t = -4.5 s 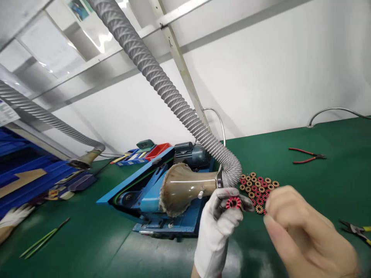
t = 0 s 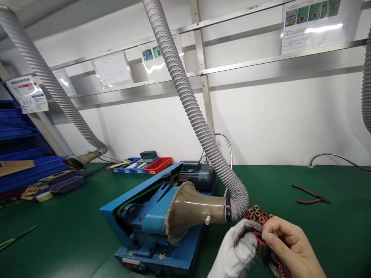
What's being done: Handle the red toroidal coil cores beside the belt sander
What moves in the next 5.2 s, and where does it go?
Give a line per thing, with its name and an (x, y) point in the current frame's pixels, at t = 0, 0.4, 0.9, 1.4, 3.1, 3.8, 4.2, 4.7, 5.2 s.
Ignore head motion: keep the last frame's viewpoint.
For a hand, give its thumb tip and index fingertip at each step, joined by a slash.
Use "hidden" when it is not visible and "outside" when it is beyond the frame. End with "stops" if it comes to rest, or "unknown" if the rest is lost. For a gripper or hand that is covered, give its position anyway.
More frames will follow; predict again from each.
red toroidal coil core: (259, 239) (260, 238) (263, 243) (257, 245) (258, 244) (257, 241) (257, 239) (246, 238) (269, 256)
left hand: (257, 239)/(262, 235) (253, 230)/(259, 234) (254, 240)/(262, 239) (263, 255)/(265, 236) (260, 240)/(259, 241) (253, 238)/(255, 237) (253, 240)/(258, 231) (254, 257)/(253, 234) (279, 255)/(270, 246)
right hand: (266, 230)/(263, 249) (262, 227)/(265, 250) (262, 220)/(263, 237) (270, 235)/(269, 256) (262, 234)/(262, 256) (259, 229)/(263, 255) (260, 228)/(260, 244) (259, 241)/(262, 259) (277, 222)/(278, 245)

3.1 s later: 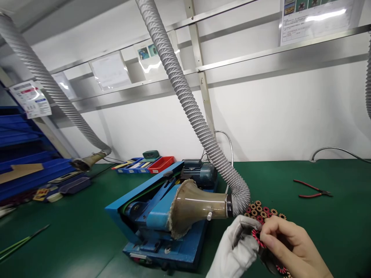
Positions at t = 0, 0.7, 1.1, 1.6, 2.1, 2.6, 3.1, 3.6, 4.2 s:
red toroidal coil core: (258, 238) (256, 235) (257, 233) (245, 232) (269, 249) (262, 243) (261, 235) stops
left hand: (259, 234)/(259, 235) (252, 232)/(255, 231) (252, 234)/(258, 225) (253, 251)/(253, 229) (278, 248)/(270, 240) (278, 260)/(265, 236) (257, 232)/(261, 230) (254, 236)/(261, 232) (257, 236)/(264, 234)
right hand: (261, 228)/(262, 250) (258, 224)/(263, 248) (260, 222)/(259, 238) (259, 235)/(263, 252) (276, 217)/(277, 239) (260, 235)/(263, 250) (266, 227)/(264, 245) (264, 226)/(265, 248) (265, 225)/(266, 243)

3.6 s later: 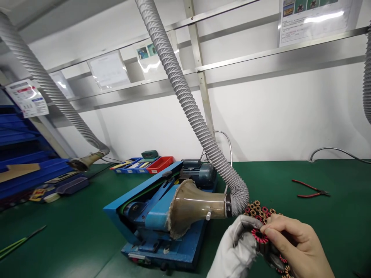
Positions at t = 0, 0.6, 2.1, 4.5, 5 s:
right hand: (262, 225)/(263, 247) (264, 225)/(264, 243) (273, 215)/(271, 228) (260, 231)/(265, 252) (258, 233)/(248, 240)

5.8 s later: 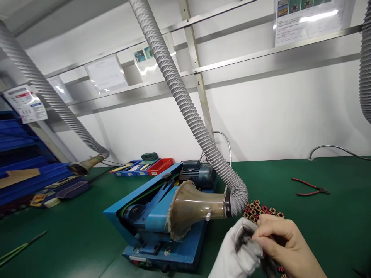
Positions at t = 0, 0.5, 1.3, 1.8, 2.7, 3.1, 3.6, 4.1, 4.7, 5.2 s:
red toroidal coil core: (253, 242) (250, 241) (240, 243) hidden hidden (236, 238) (242, 243) (240, 239) (239, 238) (246, 244)
left hand: (264, 242)/(262, 245) (265, 244)/(257, 248) (241, 236)/(248, 241) (234, 238)/(244, 244) (239, 235)/(247, 243) (237, 239)/(245, 244) (241, 234)/(249, 240) (247, 241)/(249, 243) (241, 238)/(248, 242) (244, 241)/(252, 246)
right hand: (256, 238)/(250, 254) (250, 238)/(259, 251) (255, 235)/(249, 238) (262, 218)/(268, 249) (253, 217)/(258, 243) (250, 235)/(243, 238) (260, 220)/(263, 249) (254, 232)/(250, 241) (251, 232)/(250, 238) (257, 228)/(259, 248)

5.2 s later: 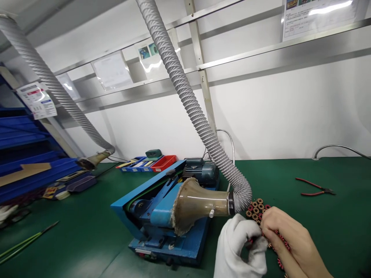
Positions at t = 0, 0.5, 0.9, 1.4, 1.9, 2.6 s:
red toroidal coil core: (250, 242) (246, 239) (250, 241) (245, 239) (249, 245) (255, 226)
left hand: (249, 238)/(257, 244) (260, 237)/(257, 247) (259, 236)/(262, 241) (254, 234)/(256, 245) (262, 240)/(261, 255) (244, 221)/(253, 226)
right hand: (263, 226)/(265, 246) (263, 233)/(262, 239) (265, 234)/(268, 252) (261, 230)/(260, 236) (273, 222)/(273, 240) (256, 231)/(256, 225)

